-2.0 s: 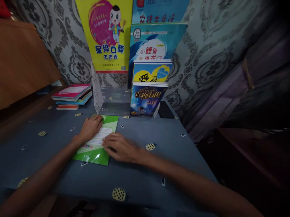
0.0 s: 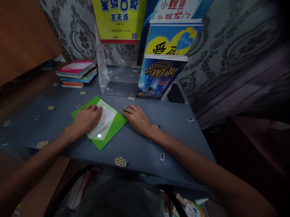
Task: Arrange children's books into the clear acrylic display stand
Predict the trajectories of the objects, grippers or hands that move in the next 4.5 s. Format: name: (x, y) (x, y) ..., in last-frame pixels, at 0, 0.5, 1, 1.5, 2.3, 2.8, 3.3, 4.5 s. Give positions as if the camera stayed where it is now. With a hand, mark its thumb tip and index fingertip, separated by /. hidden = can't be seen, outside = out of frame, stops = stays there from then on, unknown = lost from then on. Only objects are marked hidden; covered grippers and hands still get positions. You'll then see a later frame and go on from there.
green picture puzzle book: (100, 121) (99, 119) (99, 121) (99, 121) (99, 134) (99, 133) (109, 131) (122, 98)
left hand: (100, 113)/(100, 112) (109, 115)/(113, 111) (109, 116)/(113, 111) (108, 118)/(114, 114) (96, 156)/(110, 144) (100, 163)/(109, 147) (91, 129)/(90, 140) (115, 108)/(119, 105)
right hand: (125, 115)/(122, 115) (108, 168)/(100, 156) (123, 134)/(119, 124) (124, 134)/(118, 124) (125, 159)/(123, 141) (128, 154)/(121, 143) (130, 146)/(121, 133) (131, 114)/(128, 112)

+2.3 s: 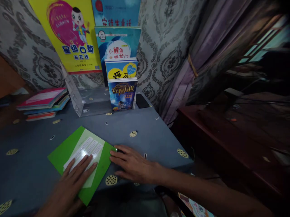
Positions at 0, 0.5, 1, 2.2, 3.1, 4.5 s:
green picture puzzle book: (82, 160) (82, 159) (91, 151) (98, 118) (97, 121) (97, 120)
left hand: (84, 189)/(97, 166) (89, 190)/(96, 170) (72, 155)/(72, 168) (94, 128)/(97, 124) (88, 127)/(94, 122) (73, 120)/(79, 123)
right hand: (114, 176)/(109, 158) (116, 169)/(107, 161) (112, 158)/(103, 149) (109, 130)/(108, 128) (108, 132)/(107, 133) (113, 118)/(117, 125)

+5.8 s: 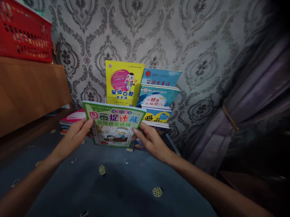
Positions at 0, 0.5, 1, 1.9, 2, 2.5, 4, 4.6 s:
green picture puzzle book: (114, 127) (122, 77) (121, 88) (119, 98) (119, 98) (120, 101) stops
right hand: (131, 129)/(130, 133) (139, 83)/(135, 79) (133, 90)/(132, 86) (132, 98)/(130, 89) (132, 98)/(131, 86) (134, 100)/(130, 82) (127, 114)/(121, 107) (127, 115)/(121, 110)

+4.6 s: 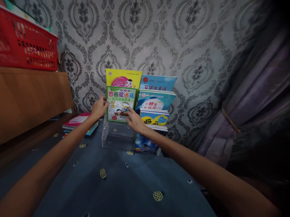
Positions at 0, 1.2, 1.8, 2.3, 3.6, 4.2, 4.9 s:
right hand: (127, 118)/(121, 114) (129, 116)/(124, 111) (133, 111)/(127, 106) (131, 90)/(128, 89) (134, 95)/(127, 91) (133, 97)/(128, 91) (136, 96)/(130, 94)

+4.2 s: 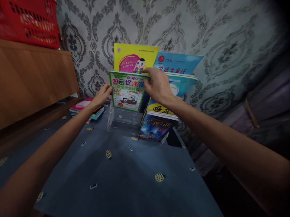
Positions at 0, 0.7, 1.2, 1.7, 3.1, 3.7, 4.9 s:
pink picture puzzle book: (83, 105) (83, 105) (83, 105) (83, 105) (88, 106) (87, 109) (88, 142)
left hand: (113, 86)/(112, 90) (115, 85)/(116, 89) (116, 86)/(117, 90) (116, 88)/(118, 90) (92, 116)/(89, 108) (87, 119)/(89, 116) (101, 152)/(98, 150)
right hand: (144, 80)/(138, 72) (148, 79)/(140, 75) (149, 79)/(141, 76) (148, 81)/(139, 78) (125, 157)/(118, 156) (124, 162)/(116, 164) unknown

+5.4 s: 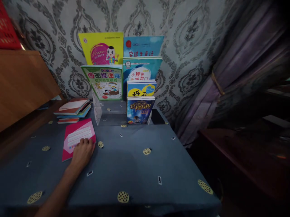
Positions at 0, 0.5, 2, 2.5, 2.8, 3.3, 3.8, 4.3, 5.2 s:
pink picture puzzle book: (79, 138) (83, 146) (112, 155) (112, 153) (112, 154) (108, 154) (108, 149) (113, 143) (116, 148)
left hand: (93, 144)/(91, 144) (97, 150)/(98, 152) (98, 144)/(100, 139) (99, 144)/(101, 139) (101, 145)/(104, 139) (121, 179)/(126, 161) (113, 165)/(114, 161) (106, 144)/(103, 152) unknown

